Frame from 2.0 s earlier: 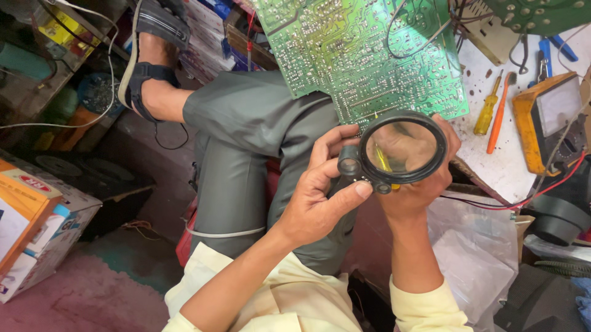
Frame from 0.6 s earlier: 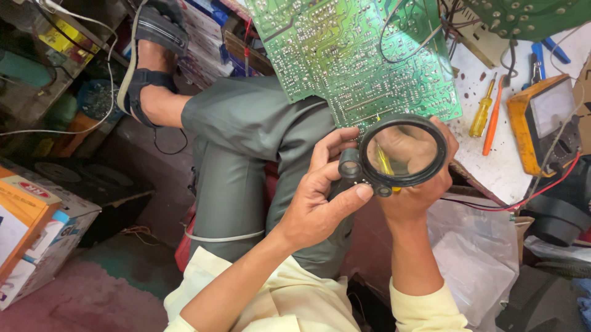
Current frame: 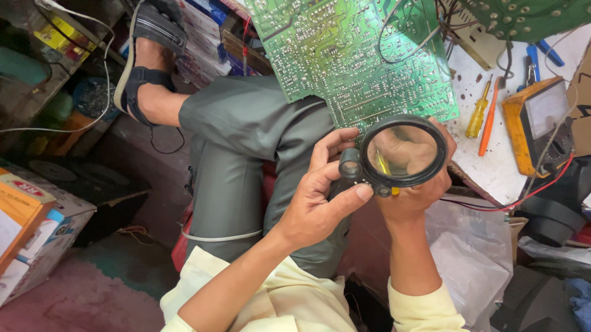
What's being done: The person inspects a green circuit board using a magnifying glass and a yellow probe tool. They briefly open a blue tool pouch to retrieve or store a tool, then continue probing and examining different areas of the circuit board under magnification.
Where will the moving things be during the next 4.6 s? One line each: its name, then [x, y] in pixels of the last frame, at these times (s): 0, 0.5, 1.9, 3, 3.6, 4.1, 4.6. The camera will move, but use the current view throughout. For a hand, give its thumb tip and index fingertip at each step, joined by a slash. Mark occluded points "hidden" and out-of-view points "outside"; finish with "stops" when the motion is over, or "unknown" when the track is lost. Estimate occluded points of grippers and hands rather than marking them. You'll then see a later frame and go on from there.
black magnifying glass: [392, 159] [392, 158] [389, 147] [368, 153] [255, 130] [291, 125] [303, 110]
thin yellow probe screwdriver: [383, 165] [382, 163] [387, 156] [552, 131] [540, 115] [533, 105] hidden
orange toothbrush: [489, 119] [489, 119] [489, 119] [489, 119] [489, 119] [517, 101] [453, 101]
left hand: [366, 194]/[371, 179] [367, 195]/[371, 177] [363, 184]/[370, 168] [346, 181]/[357, 157] [253, 150]/[266, 149] [305, 159]/[298, 146] [350, 153]/[308, 137]
right hand: [367, 143]/[379, 133] [367, 140]/[381, 133] [361, 135]/[380, 121] [529, 121]/[539, 125] [535, 138]/[536, 138] [514, 124]/[520, 130] [477, 130]/[481, 114]

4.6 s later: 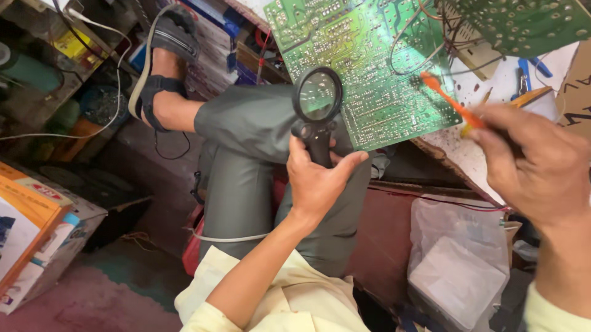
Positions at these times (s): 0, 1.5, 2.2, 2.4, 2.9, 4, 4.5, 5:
black magnifying glass: [317, 113] [328, 113] [330, 104] [327, 106] [333, 110] [335, 96] [335, 108] [341, 117]
orange toothbrush: [456, 104] [397, 107] [421, 123] [418, 114] [393, 131] [416, 126] [387, 139] [390, 151]
left hand: [362, 154]/[322, 139] [373, 155]/[332, 137] [374, 153]/[332, 136] [373, 154]/[331, 137] [379, 151]/[335, 137] [377, 147]/[335, 134] [379, 150]/[339, 134] [385, 155]/[344, 137]
right hand: [484, 129]/[488, 114] [412, 118]/[420, 112] [450, 132]/[466, 137] [451, 126]/[468, 131] [417, 136]/[441, 134] [452, 139]/[471, 145] [412, 144]/[447, 149] [417, 151]/[441, 152]

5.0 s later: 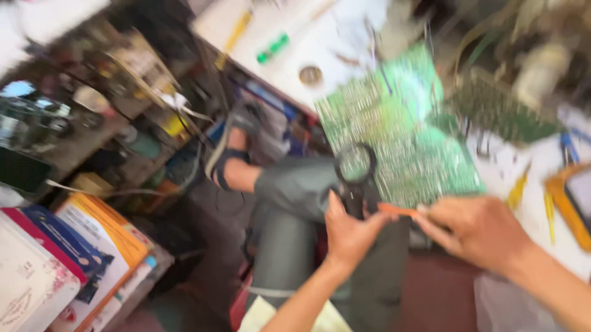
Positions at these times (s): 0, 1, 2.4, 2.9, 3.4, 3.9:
black magnifying glass: [356, 178] [351, 181] [340, 170] [338, 170] [310, 171] [385, 162]
orange toothbrush: [404, 211] [396, 198] [402, 192] [424, 180] [516, 209] [528, 202]
left hand: [394, 212]/[359, 195] [391, 214]/[354, 198] [380, 203]/[345, 188] [378, 203]/[342, 190] [319, 193]/[317, 190] [376, 190]/[376, 177]
right hand: [420, 208]/[442, 210] [416, 202]/[423, 197] [420, 194]/[435, 196] [423, 190]/[437, 195] [524, 218]/[508, 224] [535, 208]/[515, 213]

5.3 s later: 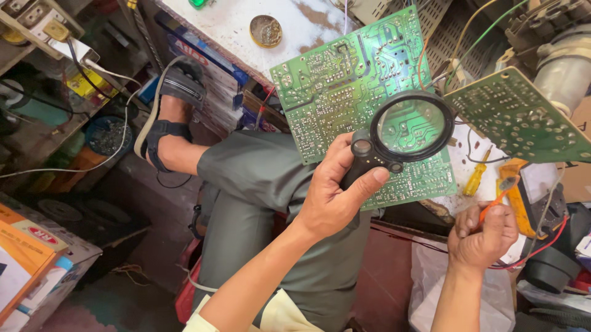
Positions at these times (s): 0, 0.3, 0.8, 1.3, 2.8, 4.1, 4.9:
black magnifying glass: [399, 138] [402, 142] [411, 154] [413, 159] [390, 120] [394, 102] [396, 102]
left hand: [384, 177]/[385, 158] [385, 183]/[387, 162] [393, 193]/[394, 173] [394, 196]/[394, 178] [382, 157]/[382, 145] [384, 138]/[387, 120] [386, 139]/[388, 123]

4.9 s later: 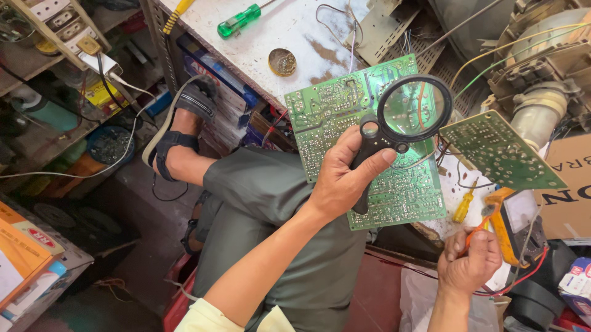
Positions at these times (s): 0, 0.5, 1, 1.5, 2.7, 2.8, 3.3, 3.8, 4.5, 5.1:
black magnifying glass: [401, 124] [325, 95] [315, 110] [302, 119] [270, 43] [284, 32] [300, 48] [284, 77] [281, 94] [274, 78]
thin yellow probe screwdriver: hidden [516, 232] [516, 232] [516, 232] [522, 250] [522, 251] [528, 263] [369, 183] [321, 161] [372, 157]
orange toothbrush: [481, 227] [529, 239] [501, 224] [485, 237] stops
left hand: [392, 156]/[393, 143] [328, 131]/[319, 126] [312, 128]/[314, 129] [302, 136]/[304, 137] [300, 93]/[267, 68] [306, 83]/[275, 50] [305, 79]/[288, 71] [305, 126]/[291, 101] [307, 149]/[293, 121] [302, 133]/[285, 108]
right hand: [484, 235]/[467, 238] [520, 256]/[518, 258] [498, 234]/[504, 234] [524, 251]/[521, 249] [506, 231]/[506, 230] [512, 235]/[510, 233] [485, 233]/[488, 232] [355, 161]/[362, 149] [318, 146]/[326, 137] [393, 158]/[388, 155]

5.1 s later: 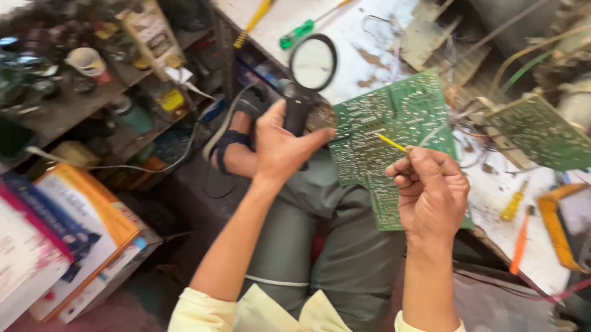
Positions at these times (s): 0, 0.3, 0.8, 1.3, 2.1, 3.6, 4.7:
black magnifying glass: [307, 78] [293, 51] [308, 41] [306, 43] outside [299, 208] [400, 123]
thin yellow probe screwdriver: [397, 147] [436, 146] [418, 120] [415, 124] [555, 241] [527, 249] hidden
yellow soldering iron: [260, 11] [260, 11] [260, 11] [260, 11] outside [363, 228] [445, 169]
left hand: [332, 129]/[316, 106] [316, 93]/[303, 74] [319, 80]/[299, 71] [316, 78]/[299, 66] [245, 21]/[237, 2] [319, 244]/[310, 228] [379, 145]/[389, 134]
right hand: [420, 155]/[414, 152] [438, 151]/[442, 140] [426, 123]/[424, 120] [414, 125]/[423, 117] [551, 268]/[560, 251] [373, 220]/[389, 220] [472, 188]/[466, 184]

